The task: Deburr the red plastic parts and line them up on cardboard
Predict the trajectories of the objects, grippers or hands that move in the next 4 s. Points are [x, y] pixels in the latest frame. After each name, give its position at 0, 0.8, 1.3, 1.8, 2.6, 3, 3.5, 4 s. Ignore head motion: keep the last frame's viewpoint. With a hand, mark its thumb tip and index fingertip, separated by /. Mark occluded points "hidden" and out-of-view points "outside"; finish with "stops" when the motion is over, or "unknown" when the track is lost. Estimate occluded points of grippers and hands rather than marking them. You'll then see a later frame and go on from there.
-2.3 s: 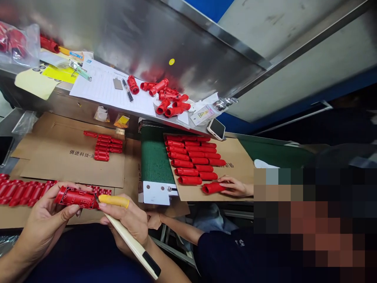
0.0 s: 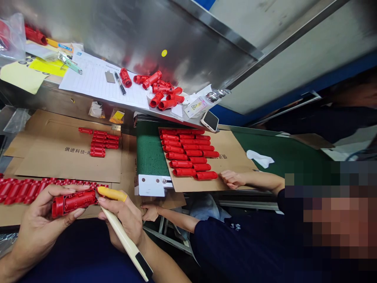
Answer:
cream utility knife: [125, 240] [151, 213] [136, 202] [149, 204] [160, 219] [154, 210] [140, 203] [139, 215]
red plastic tube part: [74, 202] [83, 194] [88, 188] [73, 166] hidden hidden hidden hidden
red plastic tube part: [97, 154] [97, 154] [97, 154] [97, 154] [97, 154] [100, 168] [97, 196] [98, 198]
left hand: [83, 205]/[73, 195] [85, 197]/[81, 185] [89, 189]/[86, 179] [79, 167]/[72, 164] [109, 169]/[107, 163] [103, 171]/[99, 170] [84, 193]/[78, 201] [83, 191]/[78, 199]
right hand: [103, 211]/[97, 198] [127, 192]/[121, 190] [104, 195]/[106, 195] [129, 188]/[126, 198] [137, 197]/[134, 206] [131, 192]/[128, 196] [111, 196]/[112, 202] [111, 198]/[110, 209]

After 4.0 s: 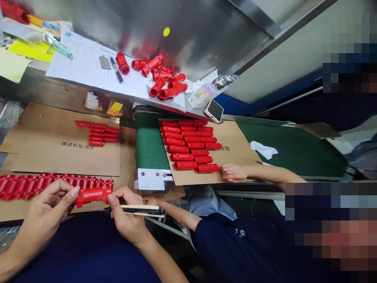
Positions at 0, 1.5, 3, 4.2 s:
cream utility knife: [138, 210] [154, 206] [130, 199] [133, 206]
red plastic tube part: [94, 195] [179, 71] stops
red plastic tube part: [82, 123] hidden [90, 194] [92, 187]
right hand: [109, 194]/[108, 205] [130, 188]/[124, 194] [95, 198]/[103, 198] [104, 190]/[106, 201]

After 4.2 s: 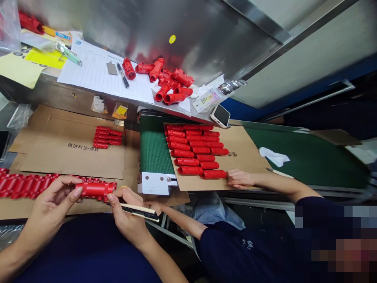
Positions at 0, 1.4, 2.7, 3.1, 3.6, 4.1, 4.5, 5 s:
cream utility knife: [137, 211] [130, 234] [136, 228] [135, 228] [126, 242] [132, 231] [131, 236] [132, 236]
red plastic tube part: [96, 189] [85, 185] [85, 186] [87, 187] [88, 190] [85, 184] stops
left hand: [82, 187]/[80, 183] [83, 175]/[81, 169] [87, 174]/[86, 170] [89, 176]/[88, 170] [92, 178]/[92, 175] [87, 185]/[76, 176] [89, 187]/[75, 179] [87, 189]/[73, 181]
right hand: [109, 194]/[110, 204] [99, 218]/[93, 210] [106, 212]/[103, 206] [100, 219]/[96, 211] [100, 211]/[95, 207] [106, 209]/[104, 198] [105, 209]/[101, 198] [107, 208]/[105, 201]

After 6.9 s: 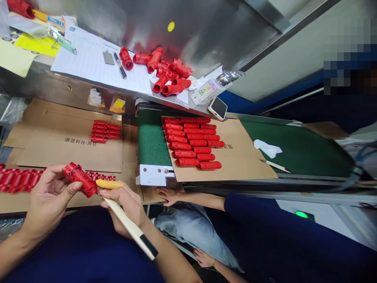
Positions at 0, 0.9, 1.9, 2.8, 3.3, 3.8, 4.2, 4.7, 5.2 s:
cream utility knife: [130, 226] [123, 220] [126, 217] [147, 192] [135, 221] [132, 224] [133, 221] [133, 222] [125, 229]
red plastic tube part: [81, 180] [87, 184] [89, 184] [88, 194] [77, 183] [78, 188] [78, 187] [76, 187] [80, 180]
right hand: [102, 202]/[97, 195] [97, 198]/[94, 189] [100, 198]/[97, 189] [117, 175]/[115, 175] [105, 198]/[101, 188] [99, 205]/[95, 196] [98, 204]/[95, 196] [99, 204]/[97, 198] [102, 204]/[93, 195]

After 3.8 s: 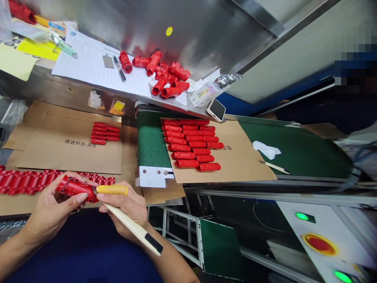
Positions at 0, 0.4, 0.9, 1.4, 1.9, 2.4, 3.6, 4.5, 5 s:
cream utility knife: [132, 226] [132, 223] [133, 224] [125, 231] [128, 186] [137, 220] [143, 203] [130, 215] [137, 214]
red plastic tube part: [78, 189] [78, 189] [76, 189] [80, 182] [86, 188] [86, 184] [90, 186] [94, 195] [94, 195]
left hand: [87, 193]/[83, 182] [88, 190]/[84, 182] [87, 189]/[83, 182] [84, 183]/[74, 167] [95, 196]/[84, 175] [87, 182]/[87, 161] [88, 184]/[90, 167] [95, 194]/[90, 180] [94, 195]/[89, 181]
right hand: [99, 207]/[94, 198] [98, 206]/[94, 198] [99, 206]/[97, 199] [101, 206]/[93, 197] [119, 186]/[113, 186] [106, 203]/[101, 198] [130, 209]/[120, 213] [104, 197]/[100, 188] [107, 197]/[102, 192]

